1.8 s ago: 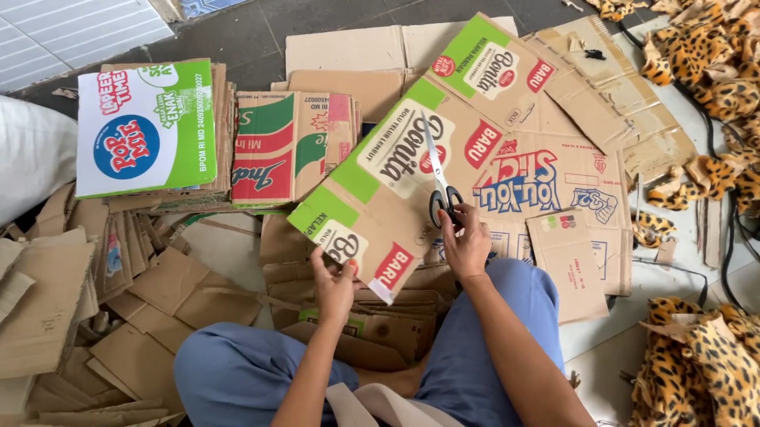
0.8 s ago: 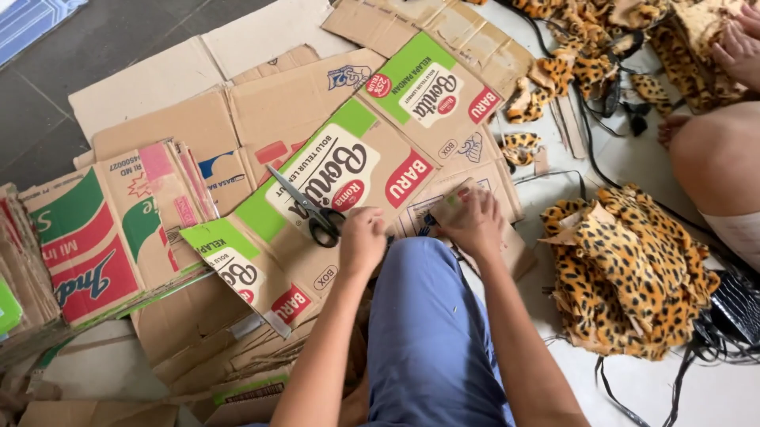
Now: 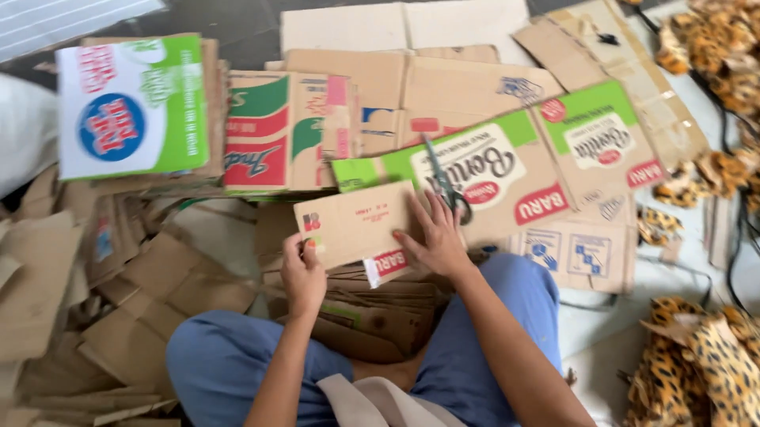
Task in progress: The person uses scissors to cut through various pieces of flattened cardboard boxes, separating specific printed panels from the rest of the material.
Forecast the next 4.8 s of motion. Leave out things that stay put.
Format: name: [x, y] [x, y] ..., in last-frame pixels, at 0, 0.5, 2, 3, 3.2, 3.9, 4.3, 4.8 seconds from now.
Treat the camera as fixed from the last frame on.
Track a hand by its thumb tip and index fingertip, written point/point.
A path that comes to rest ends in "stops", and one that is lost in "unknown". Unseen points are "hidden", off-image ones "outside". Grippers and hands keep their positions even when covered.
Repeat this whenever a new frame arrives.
black-handled scissors: [443, 184] [443, 184] [515, 225] [472, 221] [470, 219] [463, 213] [379, 169] [410, 162]
long Bonita cardboard strip: [505, 172] [505, 172] [541, 214] [552, 220] stops
small brown cardboard piece: [359, 224] [367, 285] [397, 330] stops
red and green Indomie cardboard pieces: [283, 132] [283, 132] [283, 132] [283, 132] [283, 132] [337, 134] [272, 160] [317, 143]
left hand: [306, 244]/[302, 237] [304, 271]/[308, 265] [390, 254]/[377, 223] [298, 178]/[275, 180] [301, 172]/[277, 173] [297, 172]/[284, 175] [286, 170]/[282, 163] [286, 178]/[273, 175]
right hand: [396, 239]/[409, 196] [447, 231]/[457, 219] [486, 230]/[493, 215] [457, 235]/[478, 223] [458, 237]/[479, 223] [437, 226]/[457, 215] [379, 177]/[397, 166] [409, 171]/[436, 160]

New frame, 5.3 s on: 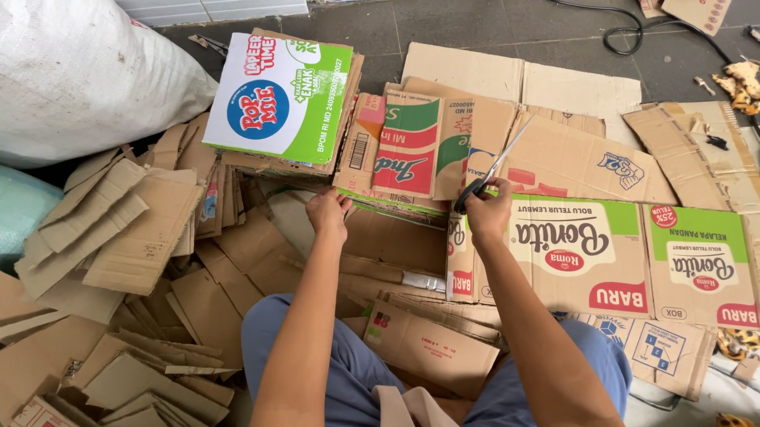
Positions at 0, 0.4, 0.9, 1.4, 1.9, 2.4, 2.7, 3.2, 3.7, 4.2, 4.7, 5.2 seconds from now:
black-handled scissors: [488, 176] [484, 172] [489, 177] [465, 185] [536, 193] [548, 216] [566, 223] [560, 225] [512, 229] [628, 293] [617, 292] [523, 265]
long Bonita cardboard strip: [597, 256] [597, 256] [597, 256] [597, 256] [597, 256] [597, 256] [597, 256] [597, 256] [597, 256] [618, 278] [603, 261] [534, 251]
cut Bonita cardboard panel: [386, 200] [393, 202] [357, 156] [294, 81] [424, 157] [455, 177] [476, 181] [473, 184] [426, 200] [538, 231] [546, 230] [427, 245]
left hand: [335, 190]/[335, 189] [350, 188]/[342, 186] [330, 165]/[324, 157] [245, 154]/[232, 145] [358, 198]/[349, 203] [368, 191]/[360, 211] [392, 198]/[385, 211] [367, 197]/[361, 204] [366, 229]/[348, 230] [459, 287]/[435, 275] [395, 273]/[388, 255] [355, 271]/[356, 260]
right hand: [461, 190]/[485, 182] [463, 188]/[486, 179] [463, 191]/[488, 181] [449, 203]/[470, 194] [505, 188]/[520, 193] [510, 225]/[533, 219] [531, 229]/[548, 229] [527, 234]/[540, 235] [479, 242]/[504, 232] [590, 285]/[594, 272] [595, 309]/[592, 281] [491, 280]/[517, 270]

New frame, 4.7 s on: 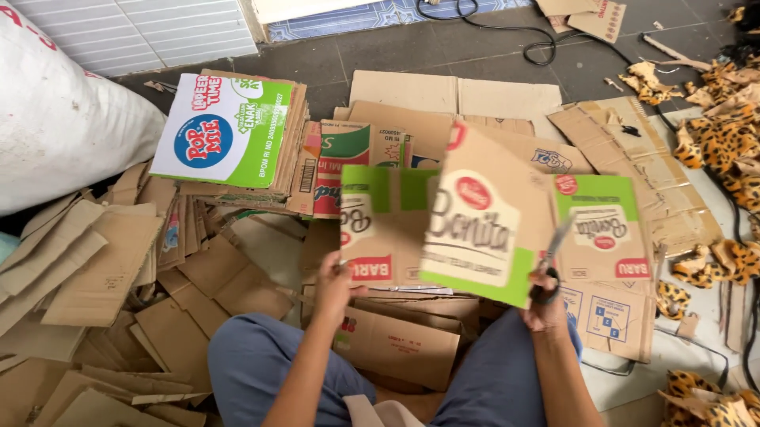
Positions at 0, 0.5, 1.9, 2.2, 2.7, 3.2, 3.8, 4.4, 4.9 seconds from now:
black-handled scissors: [549, 259] [465, 246] [447, 248] [446, 248] [440, 249] [434, 245] [433, 246] [447, 243] [445, 250]
long Bonita cardboard strip: [522, 228] [474, 232] [468, 230] [467, 230] [465, 229] [464, 230] [462, 228] [462, 221] [453, 205]
cut Bonita cardboard panel: [487, 216] [380, 242] [368, 236] [368, 236] [365, 237] [364, 236] [364, 236] [364, 220] [356, 202]
left hand: [349, 268]/[343, 254] [314, 274]/[315, 265] [328, 269]/[306, 252] [331, 271]/[307, 252] [322, 275]/[304, 255] [318, 272]/[300, 253] [320, 270]/[299, 254] [313, 255]/[303, 243] [308, 232]/[297, 222]
right hand: [532, 277]/[528, 254] [439, 264]/[461, 253] [423, 265]/[448, 254] [423, 265]/[448, 254] [418, 266]/[441, 254] [422, 263]/[442, 251] [421, 265]/[440, 253] [426, 257]/[449, 247] [422, 263]/[446, 249]

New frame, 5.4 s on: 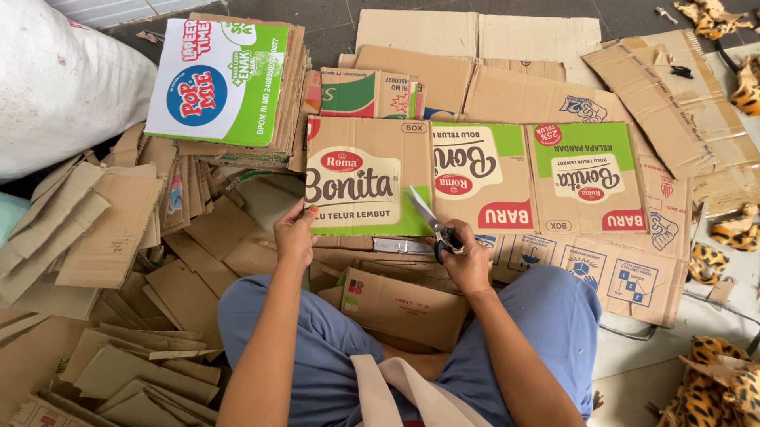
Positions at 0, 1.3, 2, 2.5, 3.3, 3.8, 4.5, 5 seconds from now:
black-handled scissors: [436, 227] [422, 242] [421, 240] [417, 239] [476, 257] [465, 309] [439, 265] [435, 268]
left hand: [319, 207]/[308, 197] [313, 207]/[303, 197] [313, 227]/[306, 221] [367, 228]/[363, 230] [394, 223]/[389, 225] [396, 232]/[393, 238] [397, 226]/[392, 228] [393, 229]/[390, 230]
right hand: [430, 245]/[446, 227] [429, 245]/[432, 229] [431, 248]/[435, 232] [429, 248]/[434, 232] [473, 296]/[480, 266] [474, 324]/[448, 315] [450, 277]/[430, 269] [449, 280]/[422, 275]

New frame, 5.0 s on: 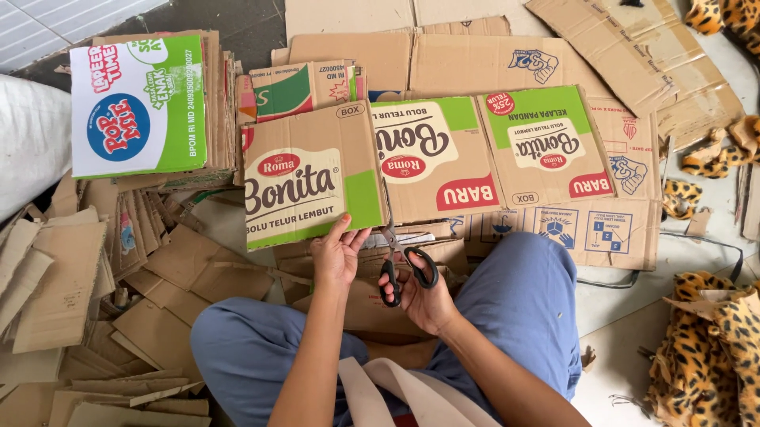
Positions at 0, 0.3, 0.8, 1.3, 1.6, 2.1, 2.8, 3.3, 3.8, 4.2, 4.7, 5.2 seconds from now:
long Bonita cardboard strip: [427, 160] [425, 162] [423, 161] [422, 161] [421, 162] [418, 166] [414, 166] [412, 166] [423, 168] [423, 168] [428, 179] [423, 178]
left hand: [348, 216]/[346, 218] [349, 216]/[347, 218] [349, 217]/[346, 218] [349, 218]/[347, 221] [349, 219]/[346, 223] [348, 220]/[345, 224] [351, 217]/[345, 219] [367, 214]/[358, 218] [377, 220]/[368, 224] [376, 220]/[368, 224] [382, 227]/[373, 231] [378, 226]/[371, 231]
right hand: [411, 257]/[385, 257] [405, 256]/[385, 254] [409, 255]/[386, 255] [416, 250]/[388, 252] [413, 250]/[387, 254] [398, 260]/[386, 258] [393, 262]/[383, 260] [393, 264]/[386, 260] [402, 257]/[392, 254] stops

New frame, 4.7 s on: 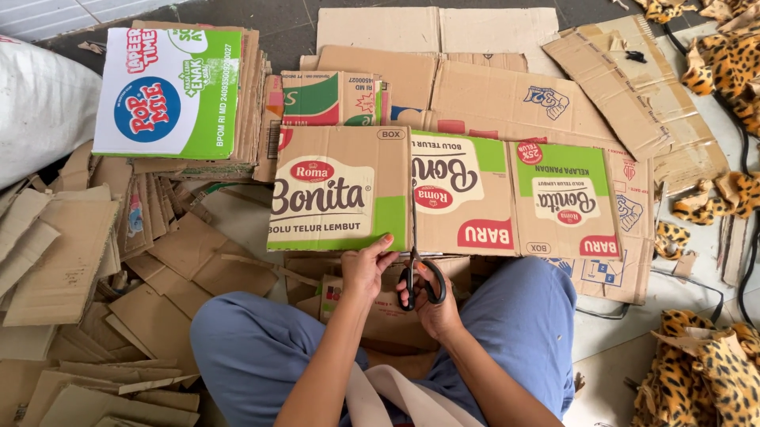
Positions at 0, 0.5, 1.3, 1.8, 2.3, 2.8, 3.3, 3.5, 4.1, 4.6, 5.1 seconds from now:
black-handled scissors: [414, 254] [411, 253] [414, 252] [425, 253] [442, 241] [440, 236] [442, 238] [442, 238] [467, 236] [517, 238] [524, 242]
long Bonita cardboard strip: [444, 193] [439, 192] [441, 193] [452, 198] [465, 185] [468, 190] [471, 190] [472, 194] [498, 193] [536, 194] [530, 173]
cut Bonita cardboard panel: [340, 189] [336, 190] [339, 192] [348, 200] [362, 187] [364, 188] [367, 189] [367, 190] [386, 174] [266, 108] [321, 141]
left hand: [395, 235]/[385, 239] [392, 233]/[383, 238] [397, 235]/[389, 241] [404, 245]/[397, 252] [422, 231]/[415, 237] [418, 229]/[409, 239] [315, 232]/[304, 241] [315, 233]/[304, 238] [319, 214]/[312, 217] [204, 167]/[195, 159] [275, 192]/[272, 188]
right hand: [418, 264]/[405, 261] [414, 266]/[404, 261] [416, 262]/[407, 261] [426, 260]/[415, 262] [442, 246]/[434, 254] [444, 239]/[428, 254] [445, 243]/[432, 257] [446, 243]/[431, 257] [470, 240]/[454, 253] [531, 249]/[509, 261] [538, 259]/[505, 275]

